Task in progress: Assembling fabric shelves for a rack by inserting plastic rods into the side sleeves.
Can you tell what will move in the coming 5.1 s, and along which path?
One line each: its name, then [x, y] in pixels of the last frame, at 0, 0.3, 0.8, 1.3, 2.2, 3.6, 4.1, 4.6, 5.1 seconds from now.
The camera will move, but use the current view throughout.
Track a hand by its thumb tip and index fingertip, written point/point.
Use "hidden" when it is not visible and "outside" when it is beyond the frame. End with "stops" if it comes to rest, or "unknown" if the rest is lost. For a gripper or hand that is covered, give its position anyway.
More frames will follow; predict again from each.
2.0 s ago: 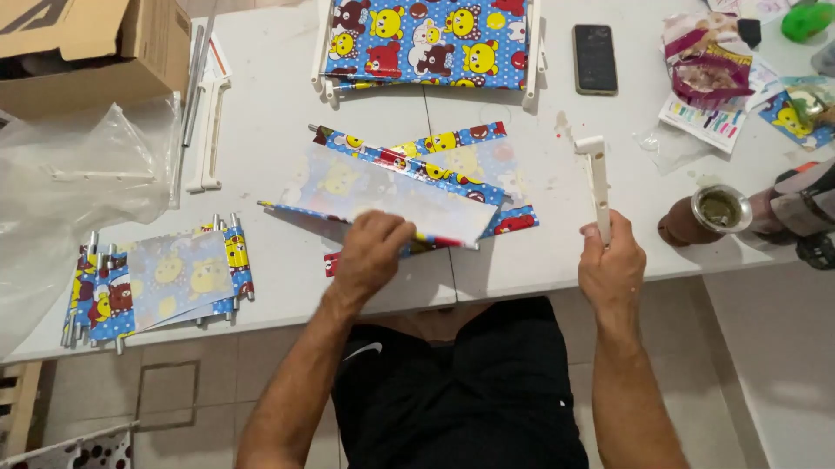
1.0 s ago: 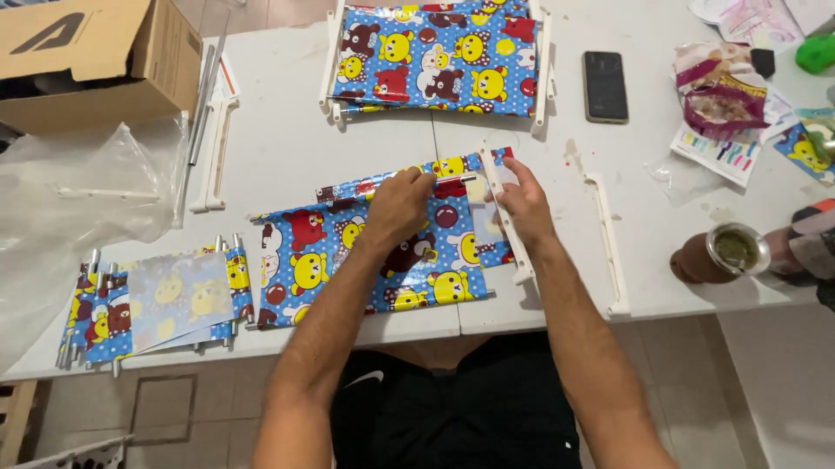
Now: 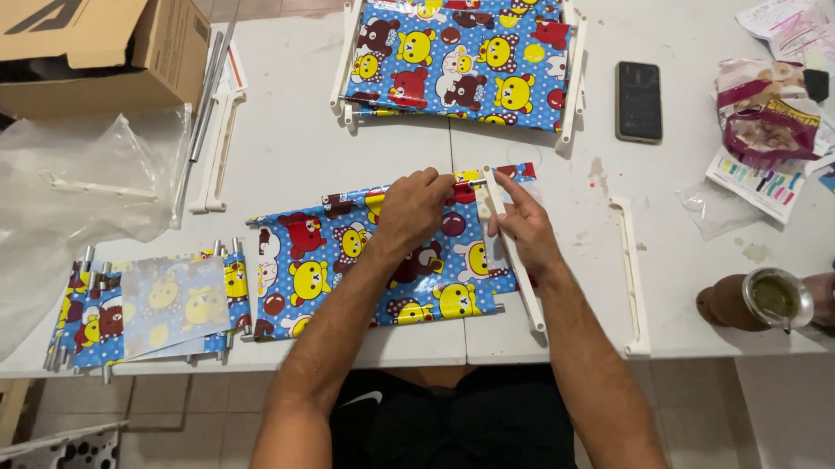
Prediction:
blue cartoon fabric panel with rods: [370, 262] [372, 262] [373, 260] [372, 261] [368, 258] [378, 293] [384, 297] [397, 276] [398, 270]
white plastic side bracket: [513, 249] [516, 252] [515, 252] [513, 252] [517, 254] [525, 266] [533, 280] [539, 271] [542, 257]
left hand: [450, 184]/[454, 189] [454, 187]/[457, 193] [456, 186]/[459, 191] [464, 190]/[463, 192] [477, 208]/[472, 190] [515, 328]/[523, 323] [520, 338]/[533, 327] [524, 332]/[532, 325] [530, 347]/[528, 348]
right hand: [499, 217]/[492, 166] [502, 203]/[497, 161] [504, 203]/[498, 165] [502, 209]/[501, 167] [508, 212]/[509, 169] [525, 295]/[520, 265] [528, 307]/[529, 272] [531, 302]/[534, 267] [534, 298]/[540, 265]

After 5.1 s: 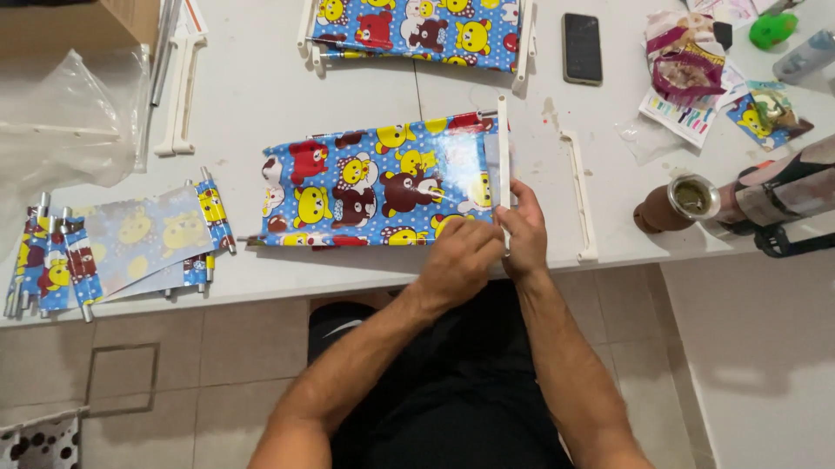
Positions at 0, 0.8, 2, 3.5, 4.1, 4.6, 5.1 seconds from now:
blue cartoon fabric panel with rods: [376, 186] [443, 78] [413, 201] [387, 191] [396, 168] [397, 164] [385, 173]
white plastic side bracket: [505, 172] [435, 214] hidden [257, 203] [276, 168] [276, 159] [260, 171]
white plastic side bracket: [579, 195] [579, 195] [579, 195] [535, 143] [528, 165] [531, 164] [523, 168]
left hand: [497, 246]/[496, 250] [386, 193]/[381, 186] [339, 139]/[348, 137] [471, 111]/[466, 116] [491, 94]/[486, 103] [492, 99]/[486, 107] [486, 116]/[483, 113]
right hand: [499, 209]/[503, 181] [519, 173]/[567, 127] [451, 292]/[440, 272] [544, 115]/[535, 100] [521, 133]/[517, 94] [526, 127]/[523, 92] [517, 133]/[519, 92]

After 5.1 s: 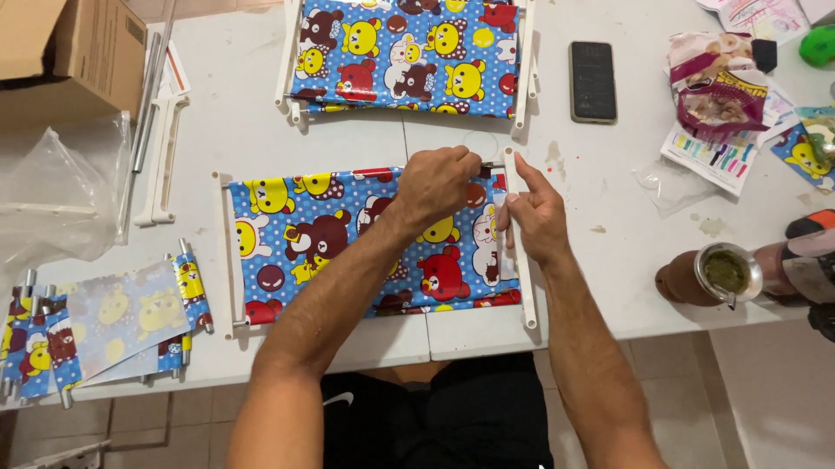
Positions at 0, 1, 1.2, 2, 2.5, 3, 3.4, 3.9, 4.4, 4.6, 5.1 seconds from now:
blue cartoon fabric panel with rods: [368, 242] [345, 268] [332, 303] [257, 392] [246, 390] [252, 390] [252, 393] [272, 376] [268, 405] [342, 335] [340, 365]
white plastic side bracket: [227, 255] [212, 269] [191, 296] [113, 384] [104, 387] [112, 388] [113, 388] [129, 375] [112, 404] [223, 274] [209, 290]
white plastic side bracket: [519, 240] [496, 256] [484, 275] [477, 291] [469, 291] [467, 298] [467, 300] [461, 314] [476, 342] [501, 352] [496, 438]
left hand: [478, 175]/[475, 172] [484, 293]/[487, 285] [477, 301]/[481, 295] [478, 308]/[488, 303] [475, 310]/[489, 306] [475, 316]/[484, 313] [475, 316]/[484, 316] [480, 321]/[485, 323] [387, 309]/[373, 281] [246, 302]/[243, 293] [205, 329]/[246, 339]
right hand: [512, 200]/[513, 152] [507, 272]/[519, 249] [502, 284]/[513, 254] [501, 280]/[489, 279] [504, 277]/[490, 275] [506, 279]/[493, 276] [506, 277]/[493, 274] [499, 280]/[491, 280] [514, 296]/[512, 284] [544, 306]/[543, 283] [581, 288]/[550, 278]

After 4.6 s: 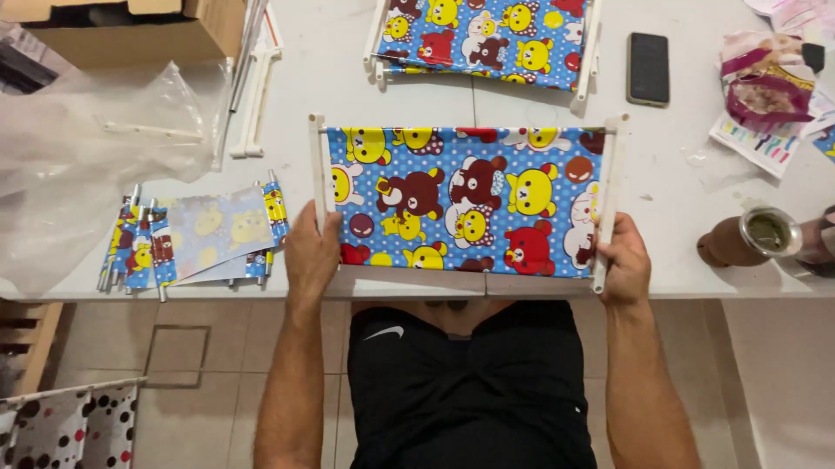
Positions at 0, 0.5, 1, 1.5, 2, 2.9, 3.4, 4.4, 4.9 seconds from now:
blue cartoon fabric panel with rods: [465, 201] [475, 212] [485, 211] [480, 292] [477, 293] [460, 213] [517, 2] [485, 21] [485, 21]
white plastic side bracket: [321, 189] [310, 201] [307, 196] [300, 297] [303, 297] [320, 214] [357, 8] [365, 11] [365, 11]
white plastic side bracket: [608, 203] [638, 205] [670, 199] [676, 297] [667, 294] [602, 192] [642, 10] [584, 37] [584, 37]
left hand: [340, 212]/[331, 211] [310, 226]/[337, 245] [307, 230]/[332, 245] [274, 214]/[293, 207] [275, 242]/[285, 231] [326, 250]/[333, 231] [350, 245]/[351, 231] [431, 309]/[447, 328] [459, 213]/[469, 217]
right hand: [600, 243]/[601, 224] [643, 217]/[612, 212] [659, 228]/[632, 217] [705, 207]/[694, 180] [703, 222]/[697, 213] [601, 258]/[591, 249] [613, 72]/[607, 74] [597, 204]/[609, 195] [588, 197]/[601, 188]

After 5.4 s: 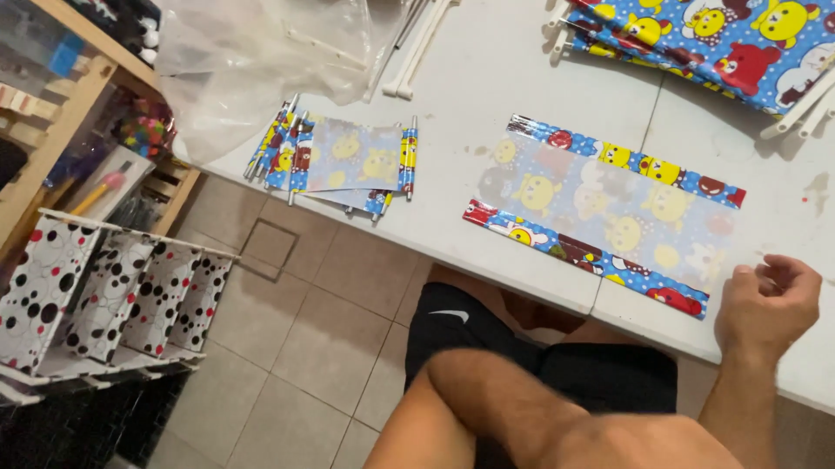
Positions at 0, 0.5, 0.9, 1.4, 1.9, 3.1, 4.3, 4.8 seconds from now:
blue cartoon fabric sheet: [605, 211] [605, 211] [605, 211] [605, 211] [605, 211] [605, 211] [586, 193] [553, 147]
pair of white plastic brackets: [420, 47] [422, 32] [440, 59] [578, 199] [817, 223] [834, 288] stops
long metal rod: [410, 23] [410, 23] [410, 23] [410, 23] [410, 23] [492, 120] [789, 298] [720, 346]
long metal rod: [416, 22] [416, 22] [416, 22] [416, 22] [416, 22] [490, 61] [802, 315] [723, 346]
left hand: [625, 258]/[650, 243] [423, 84]/[409, 68] [420, 103]/[419, 100] [540, 268]/[547, 244] [480, 121]/[479, 99] [505, 172]/[515, 150] [647, 278]/[643, 279] [578, 201]/[580, 205]
right hand: [747, 268]/[769, 261] [733, 261]/[755, 252] [734, 265]/[753, 255] [651, 287]/[656, 277] [772, 273]/[823, 257] [753, 278]/[760, 272] [750, 365]/[743, 357] [718, 371]/[724, 360]

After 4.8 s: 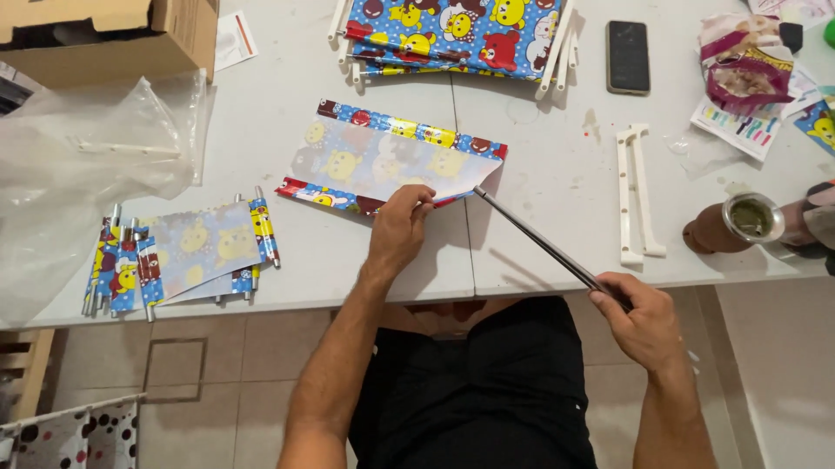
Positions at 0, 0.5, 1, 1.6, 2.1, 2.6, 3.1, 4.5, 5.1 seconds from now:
blue cartoon fabric sheet: [391, 162] [393, 164] [396, 167] [392, 172] [396, 180] [417, 194] [405, 180] [383, 204] [387, 184]
long metal rod: [581, 274] [592, 289] [598, 290] [598, 294] [610, 295] [606, 293] [565, 275] [392, 144] [404, 132]
long metal rod: [586, 271] [596, 285] [602, 286] [602, 290] [614, 293] [575, 287] [627, 295] [607, 241] [610, 296]
left hand: [428, 201]/[432, 204] [430, 205]/[434, 209] [434, 217]/[438, 217] [432, 219]/[436, 221] [464, 243]/[466, 243] [491, 267]/[492, 262] [477, 237]/[476, 242] [463, 154]/[463, 158] [465, 254]/[462, 253]
right hand: [593, 292]/[595, 281] [600, 301]/[598, 289] [603, 301]/[603, 285] [605, 304]/[604, 292] [620, 306]/[615, 294] [583, 297]/[581, 283] [652, 309]/[651, 291] [612, 269]/[608, 269] [608, 307]/[606, 296]

